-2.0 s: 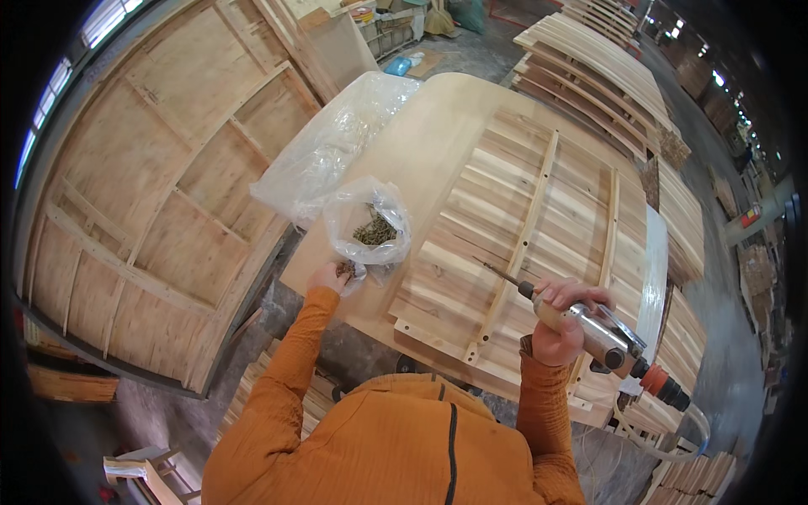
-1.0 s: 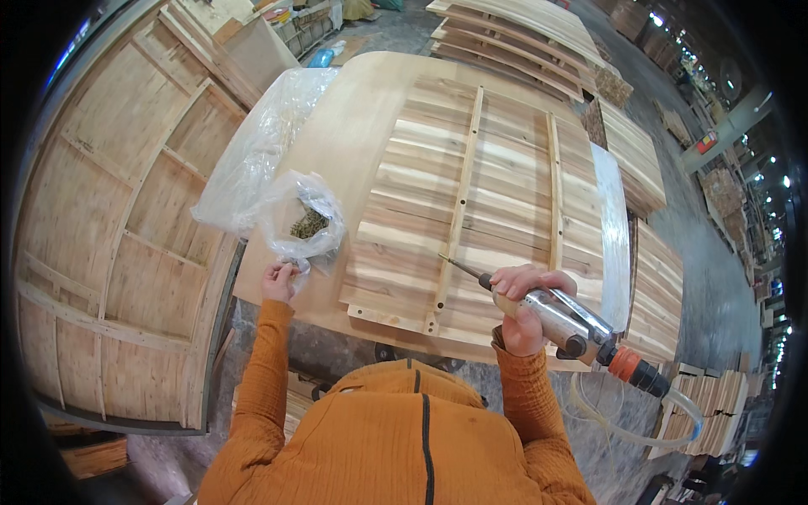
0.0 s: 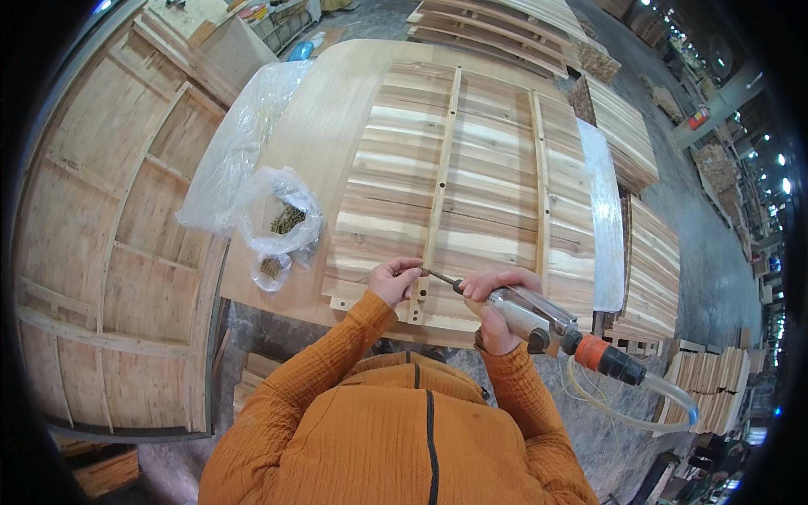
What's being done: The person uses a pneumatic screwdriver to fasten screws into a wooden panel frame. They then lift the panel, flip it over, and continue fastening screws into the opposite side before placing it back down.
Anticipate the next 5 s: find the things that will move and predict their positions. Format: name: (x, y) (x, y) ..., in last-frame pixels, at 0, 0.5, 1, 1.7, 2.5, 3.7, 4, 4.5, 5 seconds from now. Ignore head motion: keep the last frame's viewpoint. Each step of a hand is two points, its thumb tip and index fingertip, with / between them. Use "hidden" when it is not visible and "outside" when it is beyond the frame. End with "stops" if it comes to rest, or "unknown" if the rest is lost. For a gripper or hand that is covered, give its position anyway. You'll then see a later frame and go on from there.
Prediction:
silver pneumatic screwdriver with orange collar: (530, 321) (486, 280) (450, 268) (483, 278) (470, 298) (544, 298) (565, 283) (562, 237) (524, 204)
left hand: (418, 270)/(420, 264) (421, 291)/(430, 286) (433, 260)/(418, 236) (405, 252)/(409, 248) (361, 275)/(362, 282) (277, 264)/(274, 262) (277, 256)/(278, 254) (431, 219)/(434, 217) (442, 206)/(445, 199)
right hand: (480, 308)/(505, 275) (445, 281)/(457, 254) (419, 279)/(426, 258) (442, 276)/(457, 247) (422, 296)/(435, 256) (491, 288)/(511, 250) (519, 271)/(534, 237) (518, 226)/(532, 199) (484, 196)/(497, 174)

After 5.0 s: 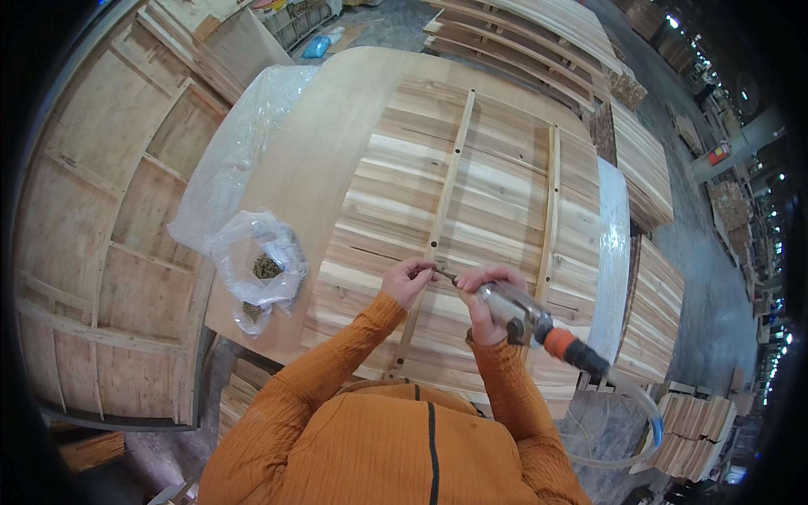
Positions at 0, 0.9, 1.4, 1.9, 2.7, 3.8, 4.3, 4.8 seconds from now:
silver pneumatic screwdriver with orange collar: (514, 312) (470, 206) (504, 309) (503, 382) (525, 404) (538, 301) (520, 227) (503, 108)
left hand: (431, 270)/(436, 261) (400, 270)/(402, 266) (387, 272)/(393, 275) (358, 313)/(366, 320) (257, 298)/(252, 299) (409, 244)/(414, 238) (429, 218)/(433, 211) (456, 160)/(461, 151)
right hand: (471, 295)/(491, 270) (437, 215)/(446, 200) (451, 302)/(470, 263) (448, 367)/(477, 327) (474, 390)/(510, 356) (492, 285)/(514, 254) (478, 211)/(496, 191) (477, 109)/(485, 100)

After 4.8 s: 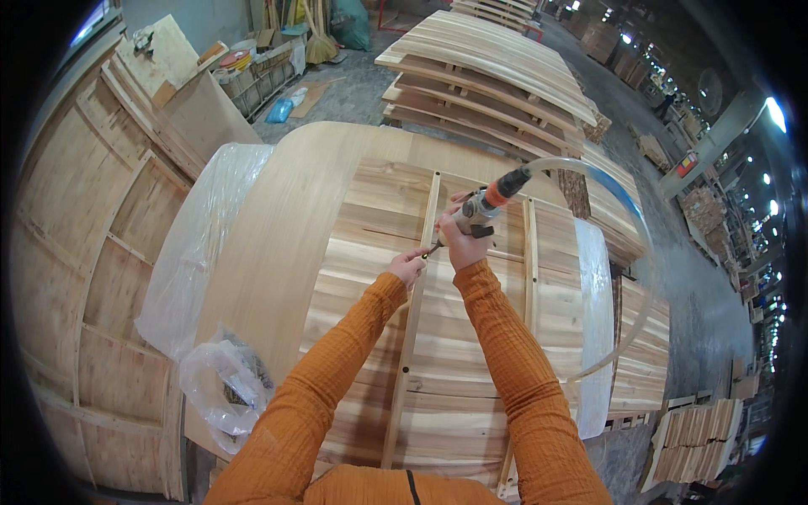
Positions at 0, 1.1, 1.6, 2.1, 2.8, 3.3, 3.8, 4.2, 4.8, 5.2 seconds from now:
silver pneumatic screwdriver with orange collar: (475, 212) (471, 288) (532, 404) outside outside outside outside outside (500, 402) (497, 153)
left hand: (424, 263)/(429, 250) (384, 285)/(388, 291) (385, 323)/(391, 339) (244, 433)/(240, 428) (235, 418)/(232, 412) (228, 412)/(229, 410) (224, 415)/(222, 404) (360, 398)/(364, 387) (399, 351)/(403, 339) (442, 202)/(448, 184)
right hand: (445, 217)/(453, 203) (428, 286)/(443, 253) (481, 396)/(504, 348) outside/(528, 496) outside outside/(530, 502) outside outside/(515, 499) (458, 387)/(482, 359) (469, 148)/(478, 136)

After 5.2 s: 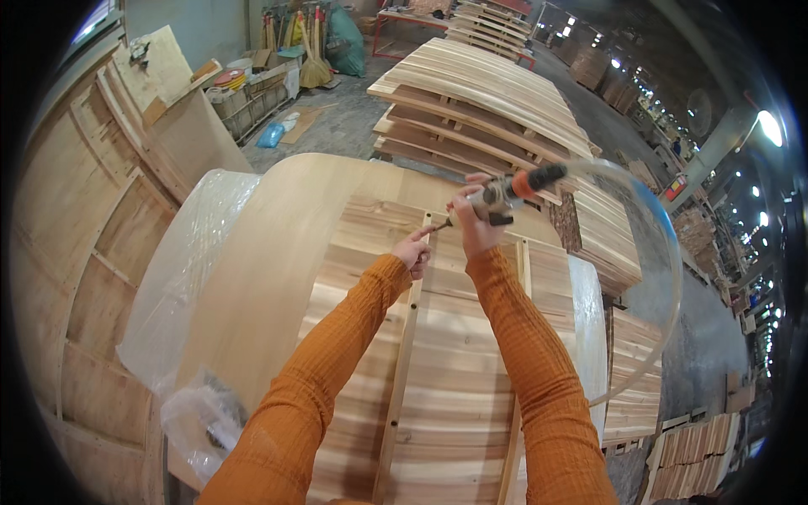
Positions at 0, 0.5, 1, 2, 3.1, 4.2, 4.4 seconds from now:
silver pneumatic screwdriver with orange collar: (490, 201) (454, 153) (459, 138) (489, 155) (593, 440) stops
striped wooden panel with two battens: (439, 369) (439, 369) (439, 369) (439, 369) (424, 384) (436, 350) (453, 357)
left hand: (429, 248)/(435, 227) (425, 226)/(427, 210) (427, 234)/(418, 221) (312, 352)/(315, 343) (372, 497)/(346, 476) (381, 485)/(362, 464) (398, 488)/(380, 466)
right hand: (460, 196)/(470, 182) (433, 163)/(439, 153) (443, 147)/(446, 149) (468, 157)/(472, 148) (603, 435)/(593, 426) (556, 472)/(553, 469) (565, 475)/(558, 472)

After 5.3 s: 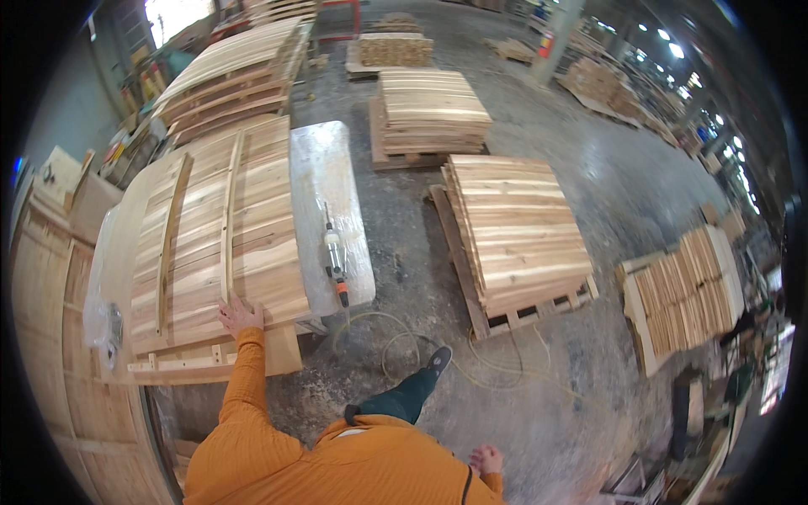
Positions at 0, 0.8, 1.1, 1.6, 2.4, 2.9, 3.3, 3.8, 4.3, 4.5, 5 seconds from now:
striped wooden panel with two battens: (212, 234) (224, 197) (221, 192) (208, 202) (212, 206) (227, 127) outside (116, 115) (99, 143) (100, 142) (109, 147)
left hand: (253, 305)/(229, 290) (244, 304)/(218, 297) (227, 293)/(213, 304) (235, 295)/(230, 309) (321, 199)/(296, 195) (321, 154)/(301, 144) (106, 45)/(90, 50) unknown
right hand: (482, 442)/(480, 442) (480, 203)/(477, 206) (420, 159)/(417, 164) (304, 161)/(307, 176) (283, 162)/(281, 173) (310, 100)/(298, 116) (184, 28)/(174, 38) (271, 165)/(272, 172) (293, 186)/(293, 189) (291, 188)/(294, 191) (286, 188)/(289, 194)

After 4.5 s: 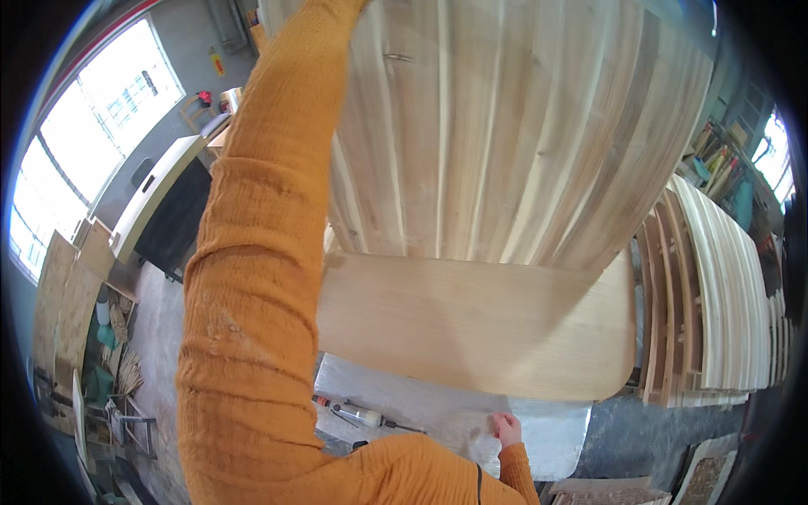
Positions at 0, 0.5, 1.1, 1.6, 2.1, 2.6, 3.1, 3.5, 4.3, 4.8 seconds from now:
striped wooden panel with two battens: (486, 120) (513, 129) (553, 149) (575, 453) (510, 412) (505, 366) (534, 353) (585, 346) hidden (759, 357)
left hand: outside outside outside (239, 421)/(216, 420) (371, 445)/(361, 423) (474, 319)/(464, 294) (475, 298)/(466, 287) (455, 302)/(445, 286) (778, 321)/(784, 298) (761, 274)/(758, 261)
right hand: (495, 415)/(494, 416) (492, 411)/(489, 410) (556, 376)/(552, 357) (645, 484)/(628, 425) (577, 490)/(569, 469) (553, 475)/(542, 462) (522, 467)/(509, 458) (543, 472)/(528, 457) outside/(669, 504) (722, 444)/(724, 435)

